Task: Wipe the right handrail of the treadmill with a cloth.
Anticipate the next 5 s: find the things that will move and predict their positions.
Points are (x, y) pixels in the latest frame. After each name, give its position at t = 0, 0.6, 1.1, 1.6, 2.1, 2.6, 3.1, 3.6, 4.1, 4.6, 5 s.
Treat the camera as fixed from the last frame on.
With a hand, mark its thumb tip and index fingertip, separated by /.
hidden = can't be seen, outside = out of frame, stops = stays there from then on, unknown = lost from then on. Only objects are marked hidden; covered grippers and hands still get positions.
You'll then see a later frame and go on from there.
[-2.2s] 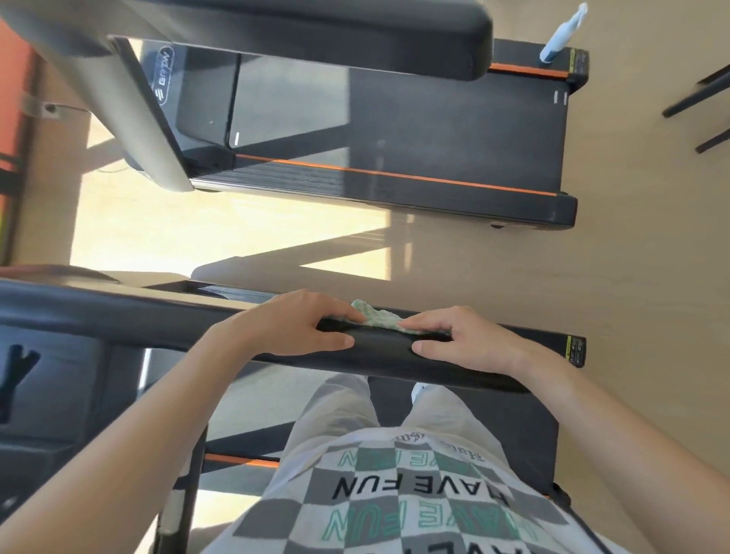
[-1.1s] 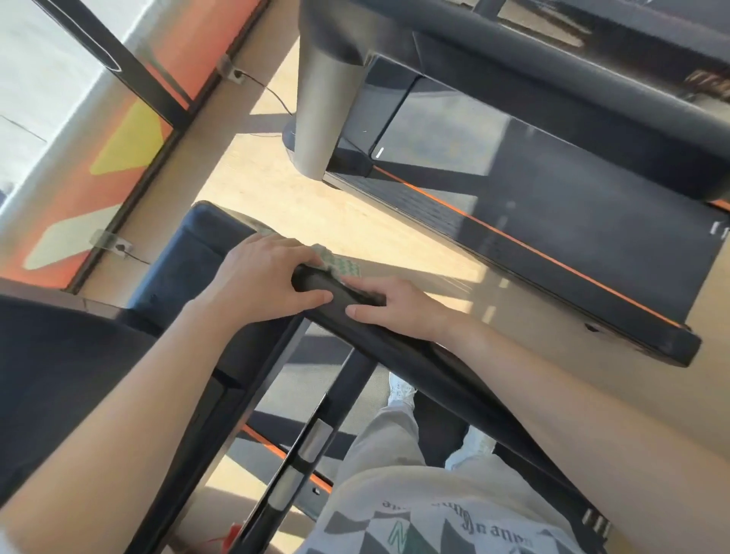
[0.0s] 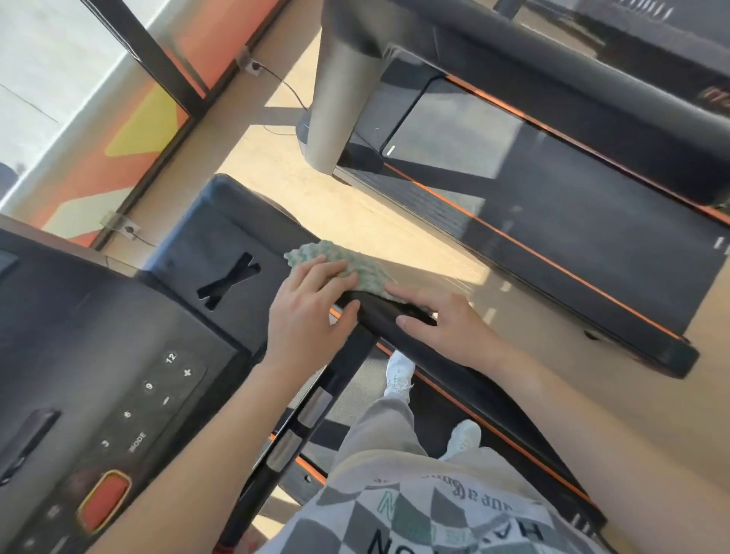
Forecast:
green textured cloth: (342, 265) (352, 287) (429, 342) (533, 418) (632, 489) (640, 503) (589, 485) (466, 413) (488, 418) (396, 357) (484, 420)
left hand: (352, 298)/(349, 279) (359, 313)/(358, 308) (447, 364)/(440, 364) (551, 442)/(538, 443) (643, 517)/(636, 525) (629, 526)/(612, 515) (586, 484)/(564, 469) (467, 423)/(468, 412) (509, 436)/(483, 409) (408, 364)/(405, 355) (498, 426)/(489, 414)
right hand: (399, 320)/(385, 290) (396, 293)/(376, 284) (482, 356)/(465, 342) (584, 436)/(567, 419) (675, 512)/(668, 492) (665, 553)/(676, 526) (649, 540)/(636, 504) (605, 494)/(602, 453) (605, 495)/(605, 457) stops

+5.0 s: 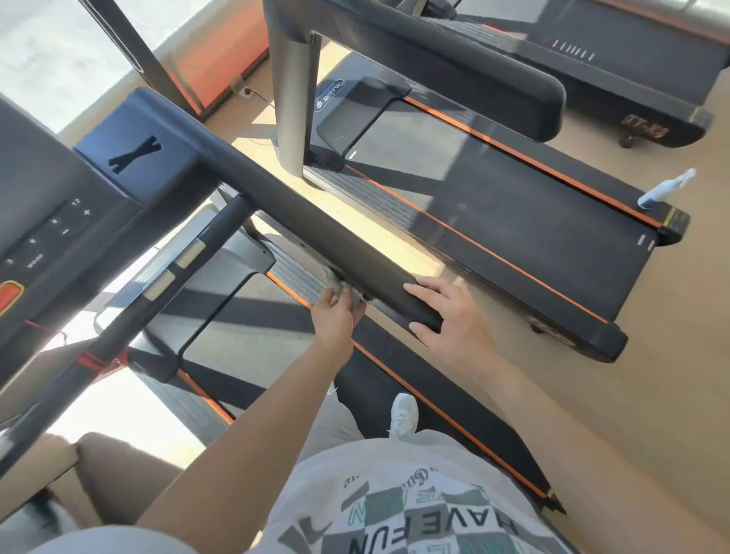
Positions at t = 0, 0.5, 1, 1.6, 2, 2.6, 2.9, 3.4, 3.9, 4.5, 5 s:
green textured cloth: (340, 288) (387, 322) (424, 354) (452, 374) (399, 335) (431, 358) (438, 365) (390, 327) (375, 313) (300, 257) (283, 247)
left hand: (348, 289)/(348, 288) (394, 320)/(392, 319) (429, 352)/(429, 349) (451, 372)/(455, 369) (406, 340)/(403, 333) (405, 339)/(442, 353) (400, 330)/(449, 353) (343, 303)/(392, 308) (331, 288)/(382, 295) (283, 252)/(306, 247) (275, 236)/(289, 236)
right hand: (414, 323)/(410, 284) (450, 328)/(444, 300) (477, 349)/(478, 323) (490, 365)/(487, 335) (487, 357)/(487, 332) (470, 334)/(464, 319) (470, 335)/(464, 319) (441, 328)/(441, 302) (375, 277)/(371, 249) (360, 275)/(369, 245) (357, 272)/(372, 243)

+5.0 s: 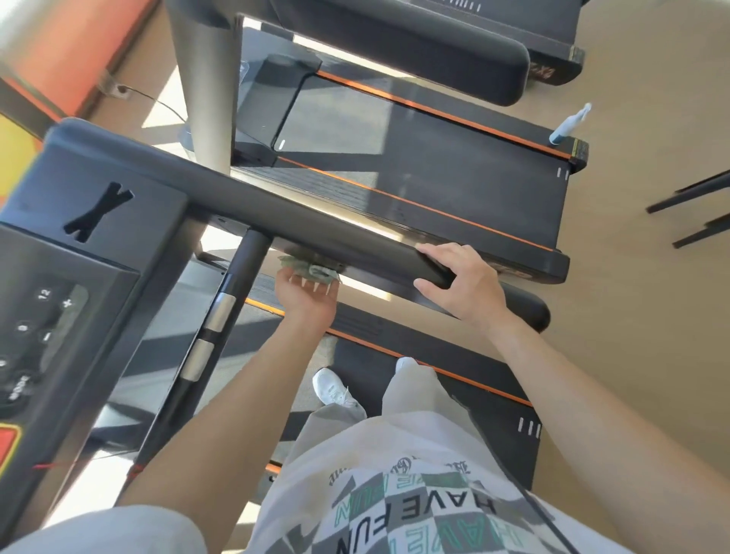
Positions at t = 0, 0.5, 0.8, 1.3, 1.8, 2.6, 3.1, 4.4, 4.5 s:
green textured cloth: (310, 272) (328, 285) (288, 267) (236, 250) (241, 252) (238, 283) (212, 344) (183, 410) (194, 389)
left hand: (300, 263)/(311, 258) (323, 276)/(334, 280) (270, 257)/(277, 254) (225, 251)/(208, 243) (249, 273)/(236, 249) (239, 292)/(229, 258) (208, 360)/(195, 329) (168, 426)/(159, 397) (181, 405)/(170, 375)
right hand: (417, 279)/(421, 246) (394, 272)/(392, 243) (298, 262)/(280, 225) (263, 273)/(243, 251) (257, 282)/(236, 259) (251, 297)/(235, 267) (222, 360)/(224, 339) (193, 436)/(194, 421) (203, 413)/(204, 396)

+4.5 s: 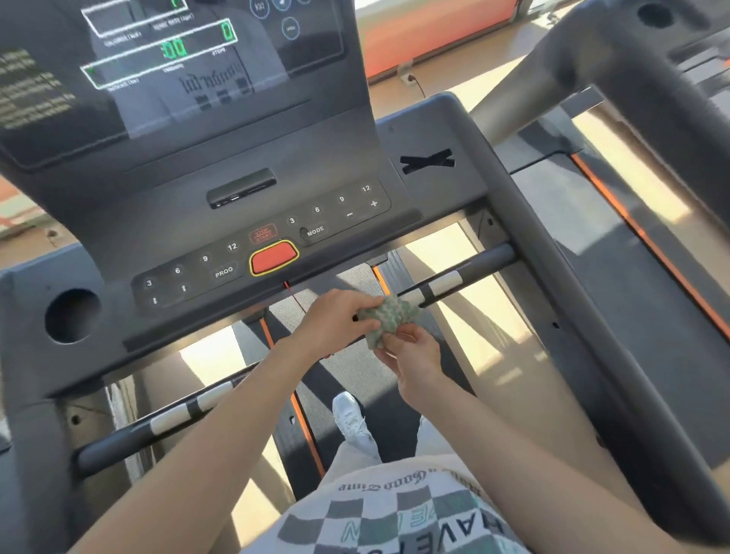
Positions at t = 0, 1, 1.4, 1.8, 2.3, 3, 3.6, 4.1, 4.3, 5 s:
green textured cloth: (389, 318) (418, 293) (313, 335) (268, 359) (287, 352) (218, 394) (273, 369) (264, 371) (230, 386) (271, 375)
left hand: (378, 321)/(382, 296) (405, 312)/(396, 305) (320, 359)/(305, 361) (292, 370)/(266, 361) (307, 364)/(292, 360) (229, 405)/(226, 407) (269, 381)/(255, 394) (241, 373)/(241, 376) (200, 427)/(210, 428) (264, 378)/(261, 388)
right hand: (380, 338)/(388, 328) (424, 303)/(430, 291) (335, 331)/(323, 321) (295, 359)/(278, 347) (304, 340)/(293, 339) (236, 386)/(219, 385) (295, 345)/(275, 354) (266, 354)/(256, 361) (257, 322)/(244, 329) (276, 358)/(247, 363)

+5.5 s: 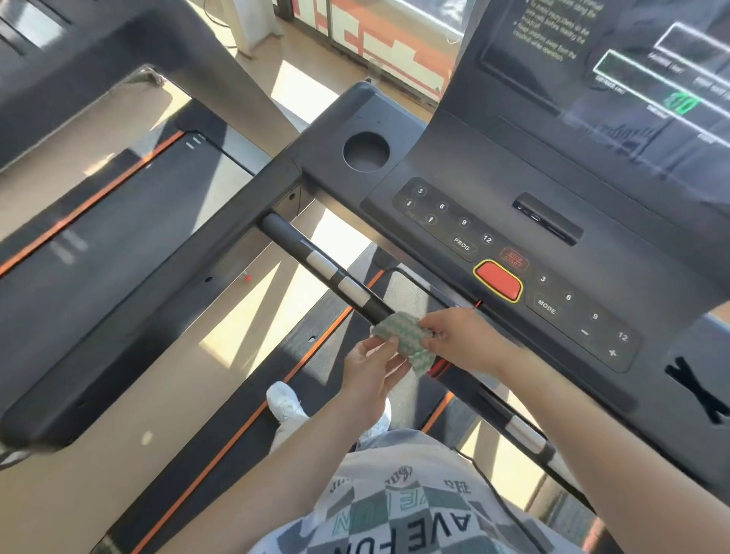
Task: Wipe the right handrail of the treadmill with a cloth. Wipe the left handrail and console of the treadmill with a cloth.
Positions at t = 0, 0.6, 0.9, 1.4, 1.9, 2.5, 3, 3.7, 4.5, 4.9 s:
green textured cloth: (406, 340) (344, 291) (299, 253) (286, 240) (372, 310) (415, 347) (345, 335) (224, 217) (292, 156) (349, 121)
left hand: (397, 340)/(393, 336) (326, 287)/(325, 288) (281, 248)/(282, 250) (273, 233)/(276, 240) (360, 302)/(361, 306) (411, 344)/(409, 343) (338, 327)/(326, 329) (226, 228)/(221, 214) (285, 163)/(285, 141) (335, 128)/(341, 98)
right hand: (424, 339)/(416, 331) (357, 298)/(352, 280) (311, 254)/(305, 245) (283, 230)/(284, 220) (375, 311)/(368, 300) (437, 359)/(438, 361) (365, 357)/(362, 340) (226, 235)/(229, 230) (300, 182)/(301, 154) (357, 143)/(365, 107)

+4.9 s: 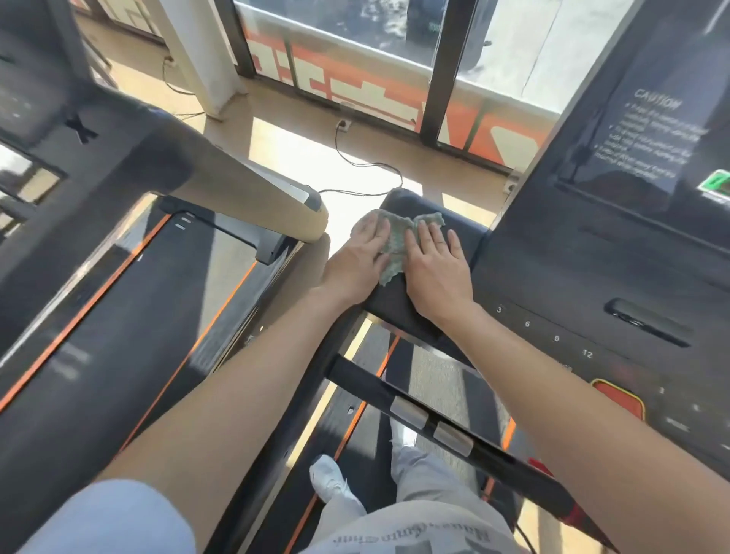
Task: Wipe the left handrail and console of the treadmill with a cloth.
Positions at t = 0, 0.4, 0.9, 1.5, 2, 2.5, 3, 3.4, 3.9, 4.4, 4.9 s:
green textured cloth: (399, 240) (430, 236) (411, 269) (421, 266) (418, 263) (433, 268) (411, 207) (381, 259) (434, 221) (376, 288) (417, 268)
left hand: (386, 251)/(384, 216) (435, 269)/(445, 242) (387, 301)/(392, 279) (376, 320)/(361, 280) (374, 323)/(362, 280) (371, 323)/(362, 280) (369, 325)/(363, 279) (369, 326)/(362, 278) (367, 326)/(362, 279) (364, 332)/(362, 289) (343, 341)/(326, 300)
right hand: (413, 262)/(413, 223) (462, 288)/(464, 250) (418, 311)/(412, 273) (419, 310)/(421, 300) (391, 302)/(407, 260) (429, 308)/(433, 283) (394, 248)/(401, 209) (389, 312)/(380, 267) (424, 274)/(437, 230) (376, 353)/(377, 296) (398, 317)/(415, 275)

